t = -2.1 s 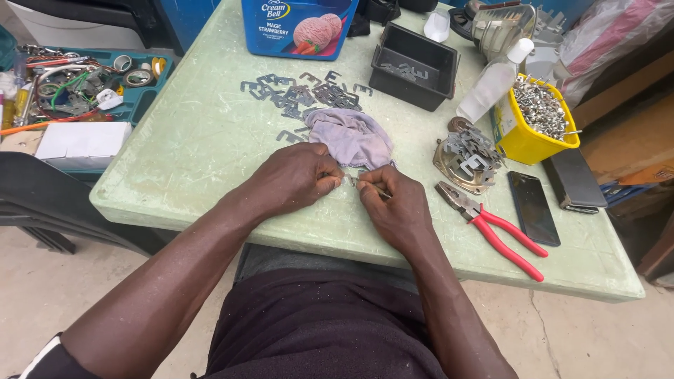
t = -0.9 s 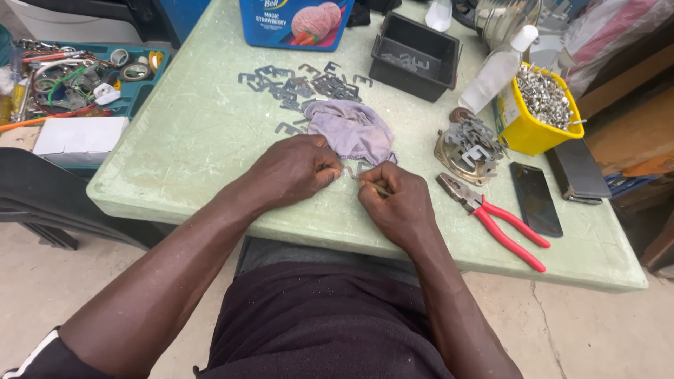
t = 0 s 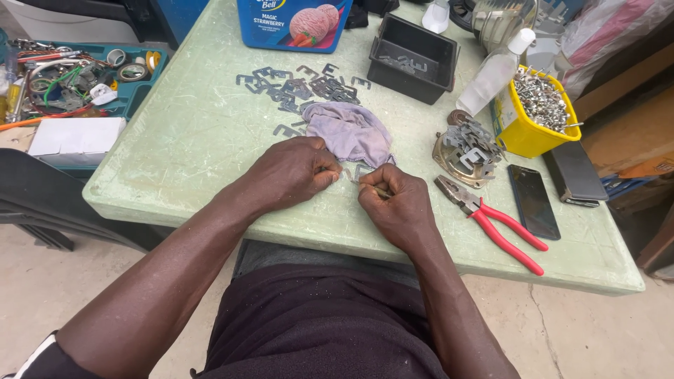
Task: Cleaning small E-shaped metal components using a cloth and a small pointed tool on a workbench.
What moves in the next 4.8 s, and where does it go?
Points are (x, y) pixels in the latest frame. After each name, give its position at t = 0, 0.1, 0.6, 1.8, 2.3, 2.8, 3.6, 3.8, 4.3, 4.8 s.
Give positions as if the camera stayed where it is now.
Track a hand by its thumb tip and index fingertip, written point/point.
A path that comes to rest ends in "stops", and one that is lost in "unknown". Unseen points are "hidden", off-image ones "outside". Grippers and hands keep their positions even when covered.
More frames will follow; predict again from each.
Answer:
small pointed tool: (375, 188) (374, 187) (375, 188) (371, 183) (370, 186) (368, 182) (371, 183) (371, 180) (401, 175) (379, 109)
E-shaped metal piece: (347, 173) (347, 172) (346, 172) (347, 172) (345, 174) (346, 172) (347, 174) (346, 172) (333, 173) (327, 172)
right hand: (366, 189)/(360, 184) (365, 187)/(359, 181) (366, 184)/(360, 180) (363, 182)/(358, 176) (362, 185)/(356, 178) (360, 180)/(355, 173) (364, 181)/(358, 176) (363, 180)/(358, 175) (389, 159)/(387, 138) (373, 139)/(366, 120)

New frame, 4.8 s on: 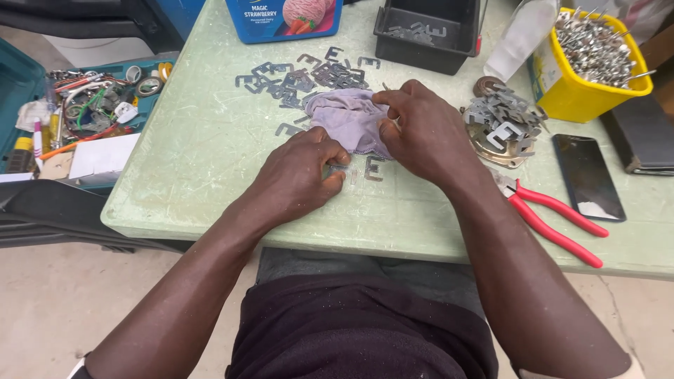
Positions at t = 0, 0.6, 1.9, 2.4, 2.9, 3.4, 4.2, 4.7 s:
purple cloth: (349, 119) (352, 129) (342, 103) (330, 118) (352, 100) (349, 139) (304, 123) (329, 140)
small pointed tool: (388, 92) hidden (430, 55) (414, 81) (401, 103) (389, 122) (383, 126) (374, 129)
E-shaped metal piece: (337, 168) (330, 152) (348, 100) (354, 105) (360, 110) (366, 114) (350, 121) (352, 135)
left hand: (339, 176)/(344, 166) (332, 151)/(334, 130) (353, 84)/(348, 82) (341, 85)/(337, 101) (340, 112)/(344, 103) (350, 131)/(348, 116) (308, 94)/(307, 107) (320, 143)/(329, 128)
right hand: (384, 126)/(375, 105) (374, 117)/(375, 119) (410, 63)/(406, 55) (343, 124)/(353, 116) (342, 136)/(339, 125) (358, 125)/(359, 127) (353, 132)/(348, 126) (343, 148)/(354, 147)

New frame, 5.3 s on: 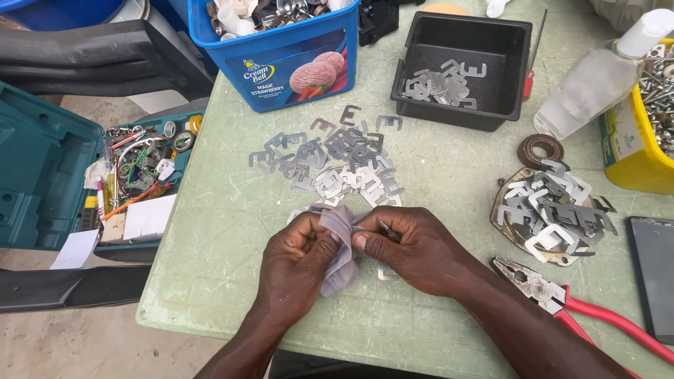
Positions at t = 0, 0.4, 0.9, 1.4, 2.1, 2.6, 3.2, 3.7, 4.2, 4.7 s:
purple cloth: (337, 246) (341, 241) (334, 242) (337, 247) (345, 247) (339, 245) (343, 247) (357, 248) (360, 253) (319, 236)
small pointed tool: (386, 230) (390, 222) (399, 217) (409, 212) (394, 221) (405, 211) hidden hidden (419, 188) (445, 250)
E-shaped metal piece: (356, 227) (355, 226) (353, 224) (365, 209) (356, 225) (357, 218) (362, 241) (358, 241) (376, 242) (393, 243)
left hand: (342, 234)/(350, 228) (334, 227)/(341, 242) (328, 220)/(345, 211) (309, 229)/(333, 208) (325, 210)/(341, 241) (294, 204)/(340, 209) (330, 247)/(318, 214) (347, 250)/(362, 237) (351, 242)/(350, 241) (384, 249)/(393, 229)
right hand: (356, 238)/(353, 246) (359, 228)/(363, 242) (360, 231)/(363, 246) (373, 214)/(366, 222) (357, 233)/(354, 235) (370, 219)/(356, 202) (374, 242)/(361, 226) (399, 207)/(374, 204) (407, 193)/(390, 211) (450, 227)/(428, 244)

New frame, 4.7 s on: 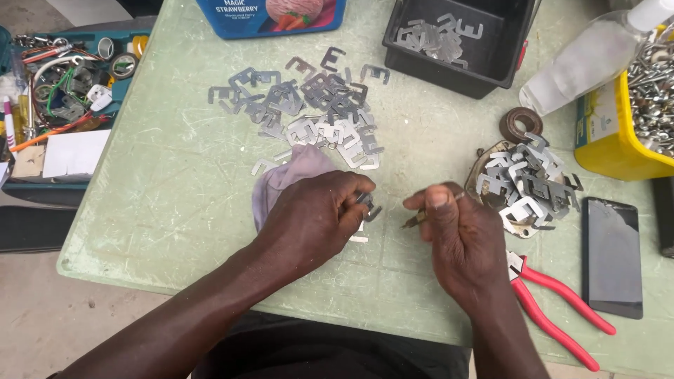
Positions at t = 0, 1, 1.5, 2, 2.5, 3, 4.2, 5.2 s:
small pointed tool: (423, 216) (420, 222) (413, 255) (408, 250) (400, 240) (400, 243) (400, 240) (414, 240)
E-shaped metal piece: (369, 205) (366, 218) (371, 219) stops
left hand: (359, 210)/(370, 190) (369, 227)/(355, 209) (362, 229)/(359, 231) (371, 229)/(364, 228) (376, 230)/(375, 222) (376, 232)/(378, 222) (376, 231)/(373, 226) (376, 235)/(372, 225)
right hand: (434, 192)/(405, 208) (400, 225)/(405, 215) (398, 246)/(407, 246) (398, 251)/(400, 233) (402, 249)/(397, 235) (403, 250)/(399, 239) (399, 244)/(397, 235) (406, 240)/(408, 226)

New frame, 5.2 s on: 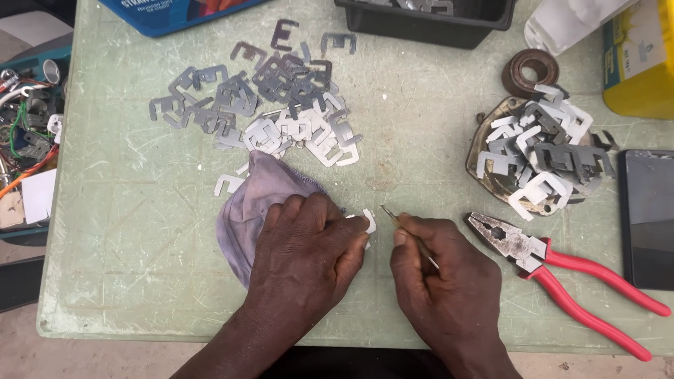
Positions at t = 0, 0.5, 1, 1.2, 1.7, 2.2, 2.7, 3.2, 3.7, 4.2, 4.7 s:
small pointed tool: (410, 236) (417, 229) (408, 231) (406, 229) (405, 233) (398, 254) (395, 254) (417, 246) (390, 277) (389, 288) (407, 265)
E-shaped metal piece: (360, 222) (356, 225) (359, 223) (358, 229) (359, 231) (362, 229) (362, 229) (338, 233) (340, 232) (333, 250) (342, 244)
E-shaped metal piece: hidden hidden (359, 240) (359, 240) (359, 240) (359, 240) (359, 240) (359, 240) (359, 240) (351, 237) (356, 216)
left hand: (366, 235)/(361, 225) (363, 242)/(354, 203) (357, 246)/(337, 215) (353, 251)/(337, 227) (355, 258)/(338, 234) (349, 244)/(341, 231) (348, 243)/(340, 244) (352, 244)/(331, 233) (348, 253)/(334, 217) (341, 267)/(326, 245) (353, 261)/(332, 233)
right hand: (400, 237)/(401, 220) (420, 239)/(409, 212) (404, 237)/(401, 219) (403, 237)/(400, 221) (394, 238)/(396, 225) (392, 255)/(390, 245) (390, 256)/(384, 248) (402, 250)/(402, 237) (376, 275)/(367, 262) (379, 280)/(366, 270) (394, 266)/(390, 252)

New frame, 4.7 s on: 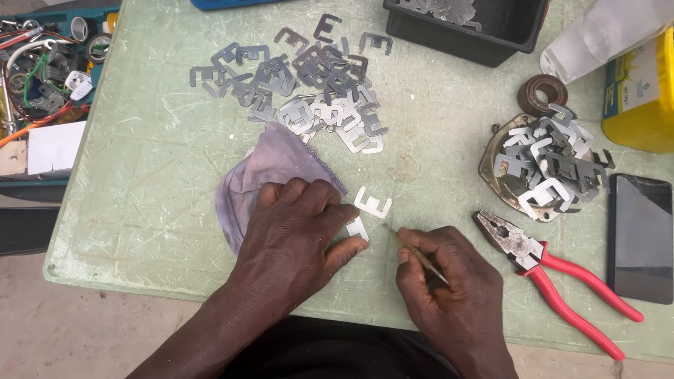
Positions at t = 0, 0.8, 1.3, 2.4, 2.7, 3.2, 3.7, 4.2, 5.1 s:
small pointed tool: (417, 254) (399, 263) (399, 267) (394, 255) (393, 249) (393, 251) (404, 243) (401, 243) (417, 209)
left hand: (364, 247)/(348, 218) (362, 246)/(349, 223) (363, 248)/(351, 222) (364, 246)/(352, 222) (363, 246)/(353, 223) (362, 245)/(351, 223) (363, 250)/(351, 217) (360, 246)/(349, 214) (363, 231)/(344, 219)
right hand: (405, 254)/(403, 240) (390, 264)/(387, 254) (391, 265)/(385, 257) (386, 253)/(381, 240) (384, 246)/(380, 234) (385, 248)/(379, 238) (394, 242)/(392, 230) (392, 241)/(387, 230) (423, 225)/(419, 198)

